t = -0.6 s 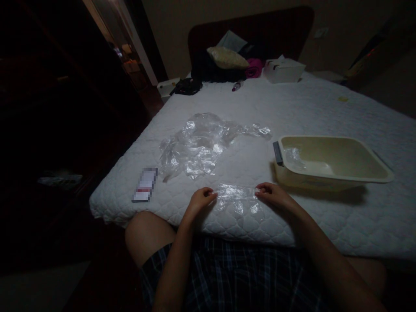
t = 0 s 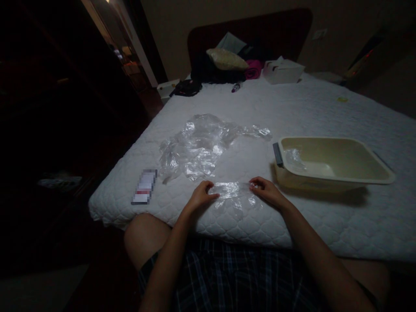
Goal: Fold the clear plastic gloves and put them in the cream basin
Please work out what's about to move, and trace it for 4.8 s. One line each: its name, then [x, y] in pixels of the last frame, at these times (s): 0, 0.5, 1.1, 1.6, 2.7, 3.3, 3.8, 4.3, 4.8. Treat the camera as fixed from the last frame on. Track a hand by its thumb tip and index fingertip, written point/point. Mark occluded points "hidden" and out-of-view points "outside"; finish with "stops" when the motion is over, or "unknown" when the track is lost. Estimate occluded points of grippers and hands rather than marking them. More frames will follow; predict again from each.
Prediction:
right hand: [251, 187]/[250, 184] [250, 185]/[250, 182] [250, 187]/[248, 182] [249, 190]/[247, 184] [253, 195]/[251, 193] [264, 207]/[252, 205] [258, 206]/[249, 203] [239, 199]/[236, 197] [241, 198]/[238, 196]

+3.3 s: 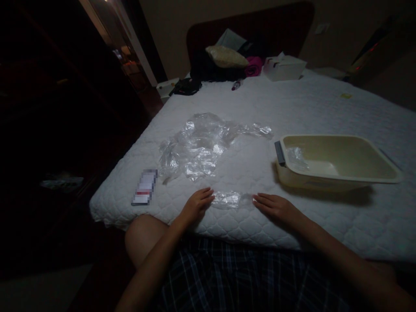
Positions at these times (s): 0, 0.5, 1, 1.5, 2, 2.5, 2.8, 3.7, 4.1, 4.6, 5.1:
clear plastic glove: [232, 199] [234, 197] [230, 196] [230, 197] [224, 194] [228, 189] [227, 195] [225, 197] [226, 196] [227, 195] [226, 184]
left hand: [207, 203]/[216, 197] [214, 204]/[220, 199] [221, 207]/[226, 206] [215, 206]/[222, 199] [208, 200]/[215, 191] [216, 206]/[218, 194] [225, 225]/[233, 214] [215, 203]/[220, 200] [216, 200]/[222, 196] [220, 199]/[222, 196] [221, 189]/[218, 194]
right hand: [266, 207]/[253, 204] [260, 206]/[251, 203] [241, 198]/[238, 197] [242, 198]/[239, 196] [235, 210]/[231, 207] [243, 193]/[240, 193] [237, 185]/[231, 184] [239, 202]/[230, 198] [237, 201]/[229, 197] [236, 197]/[232, 194] [232, 192]/[234, 193]

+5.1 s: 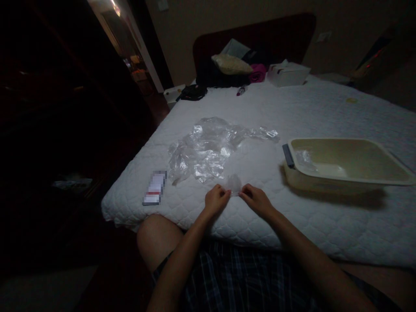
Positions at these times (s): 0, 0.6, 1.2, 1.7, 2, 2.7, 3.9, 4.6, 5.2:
clear plastic glove: [235, 185] [234, 185] [234, 184] [232, 185] [234, 185] [236, 185] [239, 192] [269, 170] [352, 135]
left hand: [229, 191]/[226, 195] [230, 190]/[226, 194] [231, 189]/[225, 194] [224, 188]/[224, 186] [227, 193]/[233, 186] [229, 193]/[233, 188] stops
right hand: [241, 194]/[242, 195] [239, 190]/[240, 187] [239, 193]/[233, 183] [239, 192]/[235, 182] [239, 191]/[234, 182] [245, 189]/[244, 177] [243, 189]/[243, 188] [277, 169]/[277, 170] [360, 136]/[361, 136]

